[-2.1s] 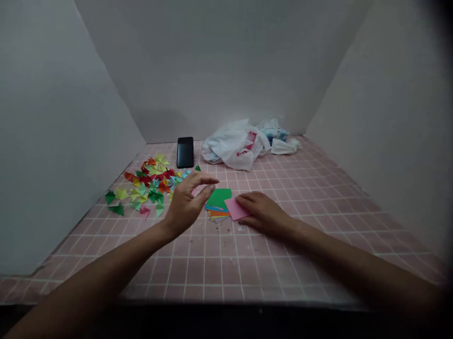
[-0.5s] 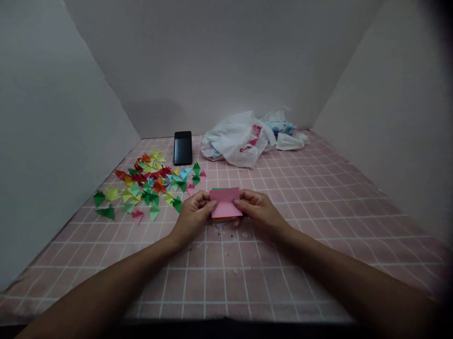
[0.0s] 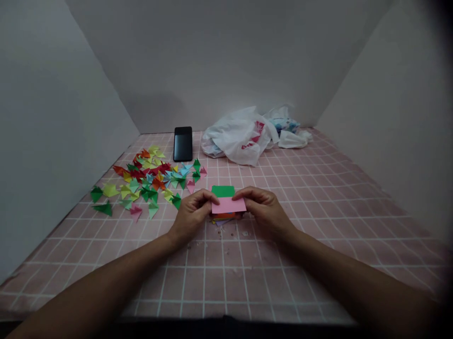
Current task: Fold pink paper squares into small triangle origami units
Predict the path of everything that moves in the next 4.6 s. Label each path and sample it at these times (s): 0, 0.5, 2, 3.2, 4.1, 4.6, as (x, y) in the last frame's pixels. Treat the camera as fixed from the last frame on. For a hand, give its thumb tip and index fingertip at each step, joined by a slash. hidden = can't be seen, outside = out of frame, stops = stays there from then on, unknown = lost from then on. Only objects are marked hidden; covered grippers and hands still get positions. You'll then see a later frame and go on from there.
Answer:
right hand: (237, 203)/(234, 200) (234, 200)/(229, 198) (235, 202)/(244, 209) stops

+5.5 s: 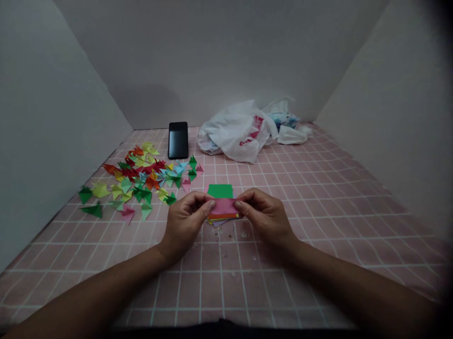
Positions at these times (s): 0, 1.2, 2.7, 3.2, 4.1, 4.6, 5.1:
pink paper square: (223, 206) (223, 218) (222, 226) (225, 218) (208, 194) (212, 201) (218, 209)
left hand: (214, 202)/(213, 204) (221, 210)/(219, 218) (226, 216)/(217, 226) (225, 211)/(217, 221) (207, 191)/(199, 203) unknown
right hand: (234, 202)/(238, 207) (227, 210)/(231, 216) (222, 214)/(237, 222) (220, 216)/(225, 225) (224, 214)/(231, 225) (130, 325)/(105, 278) (219, 197)/(225, 192)

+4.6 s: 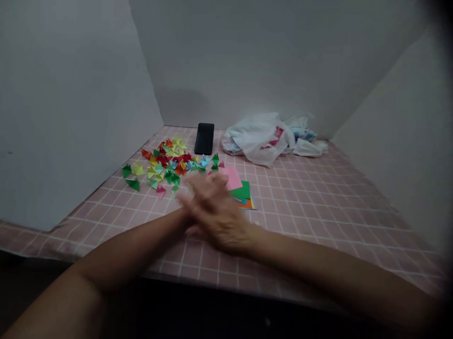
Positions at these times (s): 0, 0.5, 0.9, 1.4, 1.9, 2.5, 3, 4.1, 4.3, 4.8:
pink paper square: (239, 187) (243, 193) (248, 190) (245, 189) (242, 188) (245, 194) (243, 200) (246, 194) stops
right hand: (187, 248)/(177, 213) (247, 182)/(250, 181) (254, 185)/(256, 192) (247, 192)/(251, 199) (249, 189)/(252, 196) (250, 189)/(253, 197) (247, 192)/(250, 198) (252, 187)/(256, 191) (250, 188)/(250, 192) (252, 186)/(251, 194)

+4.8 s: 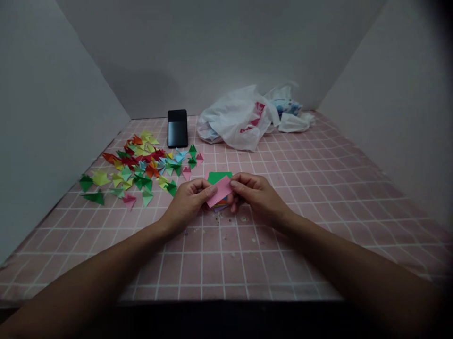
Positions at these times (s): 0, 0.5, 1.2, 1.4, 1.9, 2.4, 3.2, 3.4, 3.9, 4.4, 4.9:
pink paper square: (219, 191) (221, 197) (216, 198) (215, 199) (215, 198) (216, 200) (215, 197) (214, 195) (217, 197) (216, 199) (219, 200)
left hand: (222, 188)/(212, 197) (224, 193)/(217, 199) (220, 191)/(217, 196) (221, 187)/(218, 196) (220, 187)/(214, 195) (221, 189)/(212, 198) (220, 186)/(212, 195) (218, 184)/(212, 193) (222, 189)/(217, 191) (222, 192)/(221, 186) (224, 194)/(219, 190)
right hand: (227, 182)/(229, 190) (225, 190)/(225, 190) (231, 195)/(224, 197) (232, 195)/(223, 198) (226, 195)/(223, 189) (223, 191)/(233, 202) (228, 184)/(231, 199) (226, 191)/(231, 197) (227, 191)/(232, 197) (227, 192)/(231, 199) (228, 184)/(234, 197)

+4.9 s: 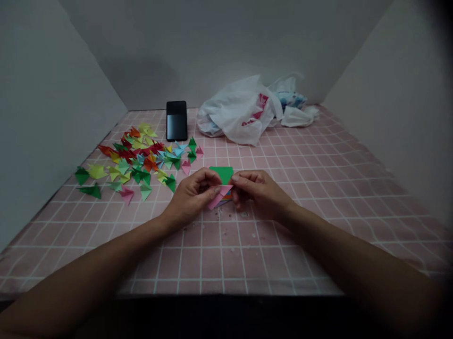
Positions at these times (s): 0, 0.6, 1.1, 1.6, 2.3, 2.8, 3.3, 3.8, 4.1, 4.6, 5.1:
pink paper square: (219, 195) (216, 196) (214, 192) (216, 199) (213, 203) (212, 203) (213, 204) (215, 199) (215, 202) (217, 198) (223, 196)
left hand: (224, 189)/(219, 185) (225, 187)/(219, 186) (220, 180)/(215, 188) (227, 189)/(222, 187) (228, 187)/(219, 193) (228, 188)/(219, 193) (227, 188)/(220, 193) (228, 186)/(217, 194) (226, 186)/(217, 196) (219, 186)/(216, 195) (222, 188)/(224, 182)
right hand: (229, 178)/(234, 192) (228, 184)/(235, 196) (225, 187)/(228, 189) (226, 190)/(229, 193) (224, 195)/(226, 197) (222, 194)/(226, 198) (221, 189)/(227, 198) (225, 184)/(233, 195) (222, 187)/(229, 196) (221, 188)/(227, 194) (225, 186)/(231, 196)

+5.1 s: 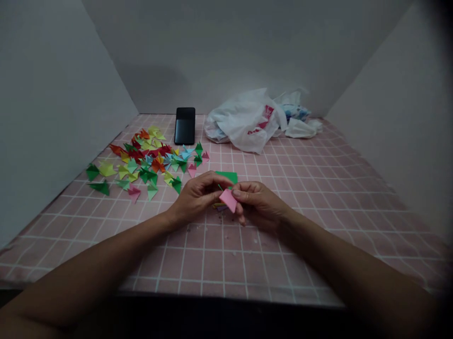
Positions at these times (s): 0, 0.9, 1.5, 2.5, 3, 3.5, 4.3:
left hand: (228, 192)/(230, 186) (228, 195)/(223, 191) (226, 190)/(223, 185) (227, 191)/(224, 187) (227, 189)/(223, 188) (225, 189)/(222, 185) (224, 189)/(217, 185)
right hand: (231, 191)/(236, 200) (229, 195)/(230, 192) (235, 194)/(231, 198) (229, 188)/(234, 197) (229, 190)/(231, 194) (227, 197)/(225, 187) (231, 193)/(223, 196)

